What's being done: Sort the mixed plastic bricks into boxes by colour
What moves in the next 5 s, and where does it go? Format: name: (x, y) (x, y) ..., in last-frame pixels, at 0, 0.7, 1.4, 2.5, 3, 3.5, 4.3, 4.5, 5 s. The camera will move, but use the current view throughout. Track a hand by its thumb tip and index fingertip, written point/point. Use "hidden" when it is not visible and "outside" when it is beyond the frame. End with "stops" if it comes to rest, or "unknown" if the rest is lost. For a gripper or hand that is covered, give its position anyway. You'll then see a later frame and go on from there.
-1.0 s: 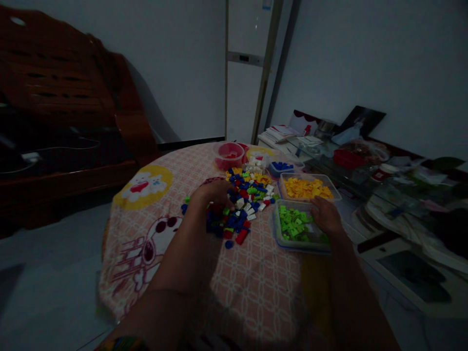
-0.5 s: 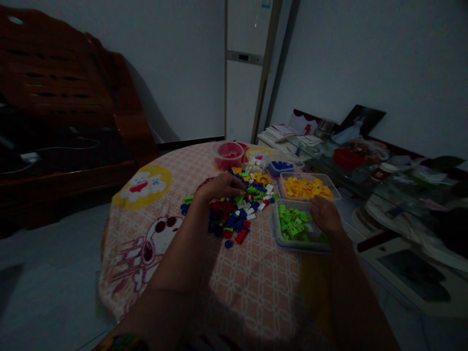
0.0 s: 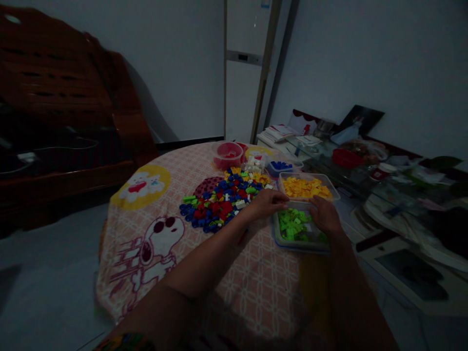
small green brick: hidden (251, 199) (287, 204) hidden hidden hidden hidden hidden hidden
left hand: (285, 208)/(289, 202) (251, 196)/(253, 191) (285, 205)/(287, 202) (198, 204)/(203, 198) (217, 194)/(215, 191) (230, 183)/(230, 179) (262, 193)/(268, 182) (222, 185)/(224, 179) (206, 200)/(203, 201)

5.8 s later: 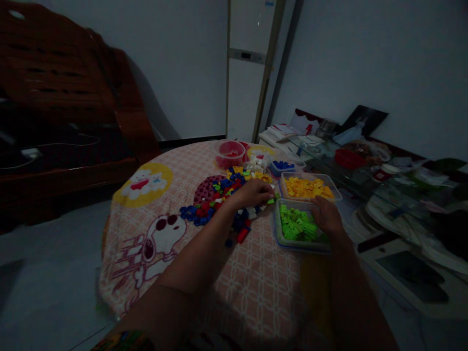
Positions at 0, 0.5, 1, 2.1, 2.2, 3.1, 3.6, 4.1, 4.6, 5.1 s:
left hand: (273, 197)/(271, 202) (272, 197)/(278, 193) (224, 194)/(230, 192) (237, 187)/(239, 187) (239, 188)/(243, 188) (273, 207)/(282, 198) (237, 195)/(243, 191) (221, 184)/(228, 181) (212, 182)/(218, 180) (224, 185)/(230, 179)

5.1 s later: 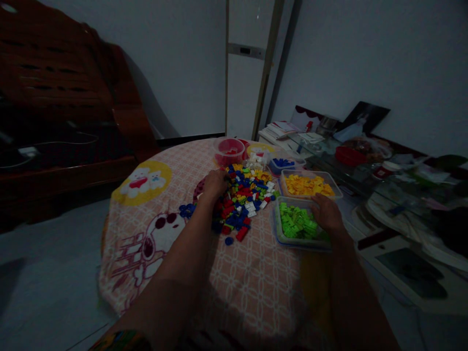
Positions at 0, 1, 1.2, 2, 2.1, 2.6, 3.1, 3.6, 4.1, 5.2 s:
left hand: (224, 183)/(229, 177) (228, 185)/(231, 182) (230, 185)/(231, 183) (284, 204)/(285, 204) (286, 207)/(291, 205) (233, 185)/(237, 183) (234, 184)/(236, 183) (278, 200)/(282, 199) (257, 187)/(260, 185) (241, 187)/(245, 185)

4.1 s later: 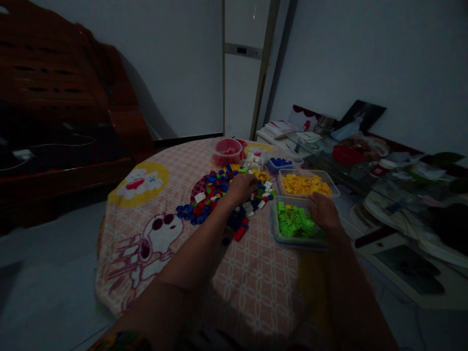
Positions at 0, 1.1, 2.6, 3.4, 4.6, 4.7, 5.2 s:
small yellow brick: hidden hidden hidden hidden (267, 183) (278, 185) hidden
left hand: (254, 186)/(257, 185) (239, 187)/(242, 185) (232, 185)/(235, 182) (237, 197)/(244, 196) (265, 186)/(268, 186) (276, 186)/(279, 183) (271, 184)/(277, 177)

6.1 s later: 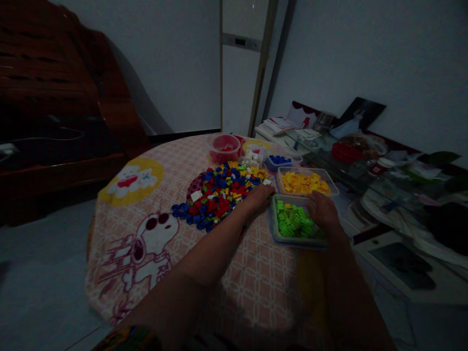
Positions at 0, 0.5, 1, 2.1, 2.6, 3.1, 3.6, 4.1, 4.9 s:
left hand: (270, 201)/(274, 199) (270, 193)/(273, 190) (273, 184)/(273, 184) (224, 186)/(227, 187) (224, 195)/(228, 193) (228, 189)/(232, 188) (274, 183)/(275, 177) (286, 190)/(290, 174) (273, 191)/(278, 190)
right hand: (308, 203)/(306, 196) (308, 203)/(305, 196) (308, 203)/(306, 196) (319, 202)/(314, 198) (308, 201)/(302, 196) stops

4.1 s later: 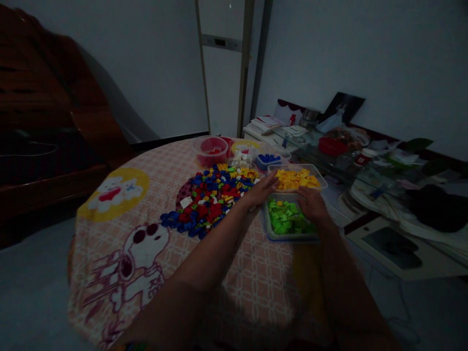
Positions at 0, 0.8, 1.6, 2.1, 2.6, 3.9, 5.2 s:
left hand: (277, 188)/(280, 172) (264, 190)/(269, 189) (282, 197)/(284, 194) (274, 188)/(276, 191) (273, 196)/(277, 202) (270, 184)/(270, 187) (270, 177)/(277, 169)

